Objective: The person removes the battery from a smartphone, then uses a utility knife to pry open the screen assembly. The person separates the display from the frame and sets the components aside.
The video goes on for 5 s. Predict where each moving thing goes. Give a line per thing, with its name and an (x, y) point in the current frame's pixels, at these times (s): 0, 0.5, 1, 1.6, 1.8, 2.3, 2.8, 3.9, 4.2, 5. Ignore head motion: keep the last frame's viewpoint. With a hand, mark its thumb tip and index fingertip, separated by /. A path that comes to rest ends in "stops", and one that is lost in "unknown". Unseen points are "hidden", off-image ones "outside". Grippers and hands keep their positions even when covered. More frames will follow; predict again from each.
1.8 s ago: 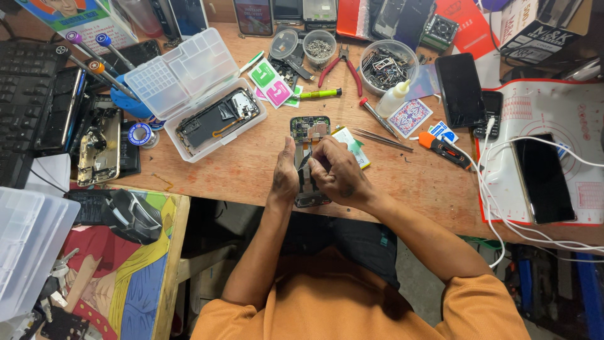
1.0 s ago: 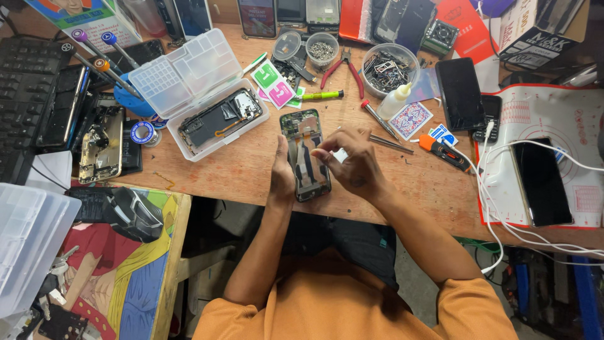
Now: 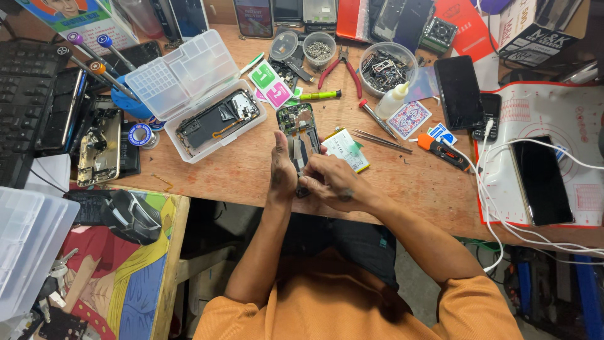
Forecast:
black smartphone with open back: (301, 144) (295, 148) (295, 148) (298, 149) (303, 154) (313, 161) (317, 164) (316, 163) (319, 163) (303, 151)
left hand: (272, 131)/(315, 138) (263, 134)/(307, 133) (262, 133)/(311, 133) (304, 141)/(315, 137) (309, 149)/(318, 142) (318, 172)/(321, 142) (326, 174)/(326, 145) (292, 142)/(320, 140) (295, 144)/(322, 141) (274, 134)/(312, 131)
right hand: (301, 183)/(312, 178) (309, 177)/(316, 175) (321, 168)/(329, 169) (325, 182)/(347, 176) (325, 163)/(341, 167) (338, 149)/(345, 177) (343, 155)/(350, 179) (320, 148)/(323, 141) (317, 152)/(317, 141) (326, 159)/(332, 152)

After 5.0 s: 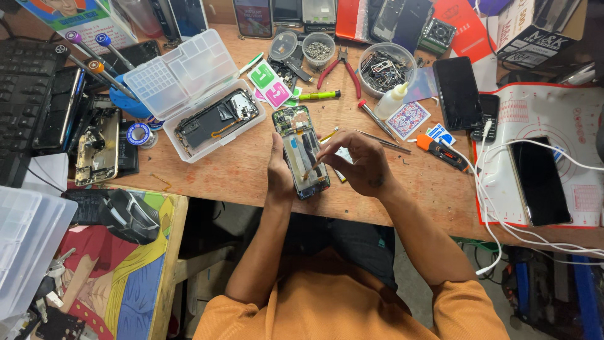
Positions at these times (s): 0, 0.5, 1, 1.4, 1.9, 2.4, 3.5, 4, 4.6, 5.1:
black smartphone with open back: (301, 151) (287, 135) (285, 129) (293, 123) (291, 122) (289, 139) (312, 155) (313, 158) stops
small white squeeze bottle: (391, 101) (391, 101) (391, 101) (391, 101) (391, 101) (391, 101) (394, 99) (357, 114) stops
left hand: (271, 134)/(309, 131) (254, 126)/(293, 116) (257, 122)/(281, 106) (297, 139)/(292, 109) (300, 137)/(280, 107) (310, 146)/(284, 122) (299, 148)/(299, 137) (300, 151)/(299, 139) stops
right hand: (324, 159)/(329, 152) (310, 174)/(321, 153) (302, 180)/(304, 155) (313, 170)/(310, 152) (313, 166)/(309, 151) (386, 147)/(390, 136) (384, 112)/(403, 93) (350, 128)/(354, 97) (367, 126)/(356, 105) (369, 127)/(356, 107)

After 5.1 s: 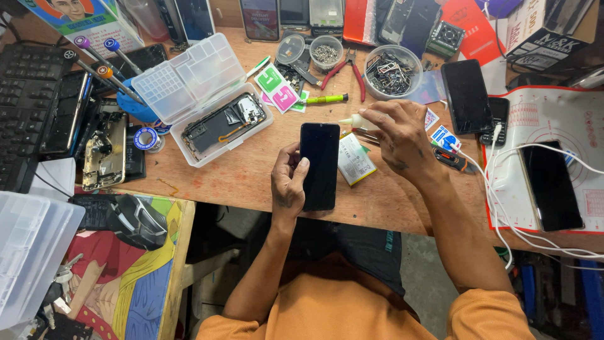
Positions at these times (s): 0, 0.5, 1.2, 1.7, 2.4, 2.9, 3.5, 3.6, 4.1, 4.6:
black smartphone with open back: (319, 166) (318, 166) (315, 167) (311, 163) (309, 162) (306, 160) (305, 159) (305, 159) (303, 159) (300, 155)
small white squeeze bottle: (367, 122) (370, 123) (376, 124) (373, 129) (370, 130) (367, 135) (366, 137) (366, 137) (367, 145) (366, 156)
left hand: (305, 159)/(305, 145) (305, 160)/(305, 146) (301, 161)/(301, 144) (294, 158)/(295, 141) (293, 158)/(294, 142) (289, 156)/(291, 140) (288, 155)/(289, 140) (288, 155)/(289, 140) (286, 154)/(286, 139) (283, 151)/(284, 136)
right hand: (376, 133)/(363, 113) (380, 132)/(367, 114) (388, 135)/(376, 115) (380, 139)/(371, 120) (375, 140)/(367, 120) (372, 144)/(362, 127) (373, 147)/(363, 128) (373, 147)/(363, 129) (372, 157)/(360, 136) (372, 163)/(359, 145)

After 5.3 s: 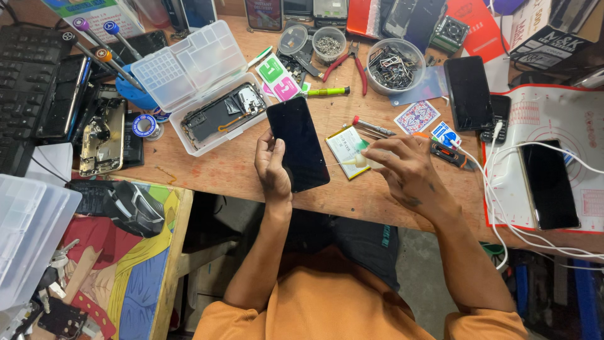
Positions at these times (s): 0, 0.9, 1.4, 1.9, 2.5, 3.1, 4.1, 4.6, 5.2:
black smartphone with open back: (298, 144) (299, 142) (300, 144) (302, 148) (312, 157) (319, 162) stops
small white squeeze bottle: (373, 160) (374, 98) stops
black and orange utility knife: (449, 155) (449, 155) (440, 144) (429, 122) (379, 110) (389, 105) (384, 105) (379, 108) (385, 96)
left hand: (279, 140)/(280, 126) (280, 139)/(281, 124) (283, 143)/(284, 128) (282, 139)/(292, 134) (296, 140)/(305, 139) (306, 145)/(314, 142) (308, 144)/(316, 146) stops
right hand: (380, 170)/(366, 154) (360, 106)/(380, 88) (441, 156)/(449, 135) (433, 129)/(440, 114) (353, 123)/(352, 107) (354, 126)/(355, 112) (352, 127)/(357, 117) (350, 125)/(351, 116) (354, 126)/(355, 123)

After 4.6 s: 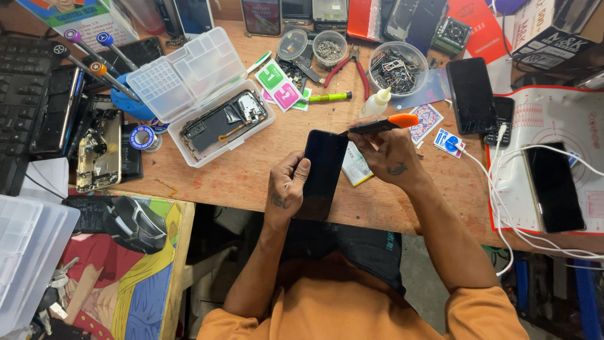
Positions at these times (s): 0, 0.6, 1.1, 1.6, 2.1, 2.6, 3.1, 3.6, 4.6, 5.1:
black smartphone with open back: (320, 175) (322, 177) (306, 159) (298, 154) (299, 155) (298, 154) (296, 154) (299, 156) (305, 158) (304, 160)
black and orange utility knife: (383, 126) (388, 112) (389, 124) (374, 133) (372, 136) (365, 150) (363, 145) (369, 132) (372, 153) (376, 131)
left hand: (308, 157)/(317, 158) (310, 159)/(318, 160) (281, 146)/(296, 144) (273, 150)/(286, 146) (274, 152)/(287, 149) (276, 155)/(288, 155) (275, 155)/(289, 153) (272, 148)/(286, 144) (286, 155)/(297, 159) (280, 150)/(295, 151)
right hand: (351, 135)/(351, 127) (355, 137)/(355, 133) (345, 141)/(345, 137) (330, 149)/(333, 150) (329, 150)/(334, 154) (324, 156)/(332, 151) (337, 157)/(325, 143) (331, 152)/(332, 150) (342, 157)/(327, 139) (331, 147)/(331, 148)

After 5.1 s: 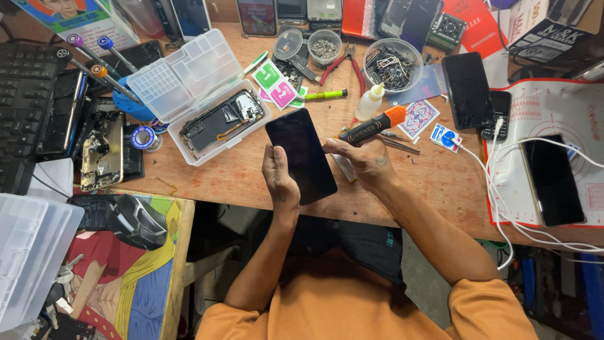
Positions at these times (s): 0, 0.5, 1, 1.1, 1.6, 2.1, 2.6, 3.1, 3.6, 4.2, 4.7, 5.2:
black smartphone with open back: (302, 157) (301, 156) (303, 156) (304, 156) (306, 158) (307, 158) (303, 156) (315, 164) (325, 172) (326, 172) (323, 171) (331, 168)
black and orange utility knife: (372, 127) (372, 131) (372, 128) (373, 125) (373, 123) (375, 124) (373, 124) (383, 149) (388, 158) (391, 154) (384, 160) (395, 159)
left hand: (278, 147)/(293, 148) (276, 144)/(290, 137) (278, 143)/(294, 135) (278, 145)/(288, 133) (284, 143)/(301, 136) (283, 142)/(301, 134) (283, 145)/(296, 139) (311, 159)/(307, 147) (318, 164)/(319, 157) (319, 162)/(320, 155) (319, 161)/(317, 162) (324, 156)/(327, 154)
right hand: (328, 144)/(329, 144) (335, 146)/(333, 143) (336, 143)/(334, 143) (336, 142)/(334, 143) (338, 146)/(334, 146) (336, 147)/(335, 147) (330, 145)/(336, 151) (343, 154)/(349, 145) (346, 152)/(357, 149) (347, 149)/(352, 149) (343, 148)/(356, 150) (351, 147)/(362, 152)

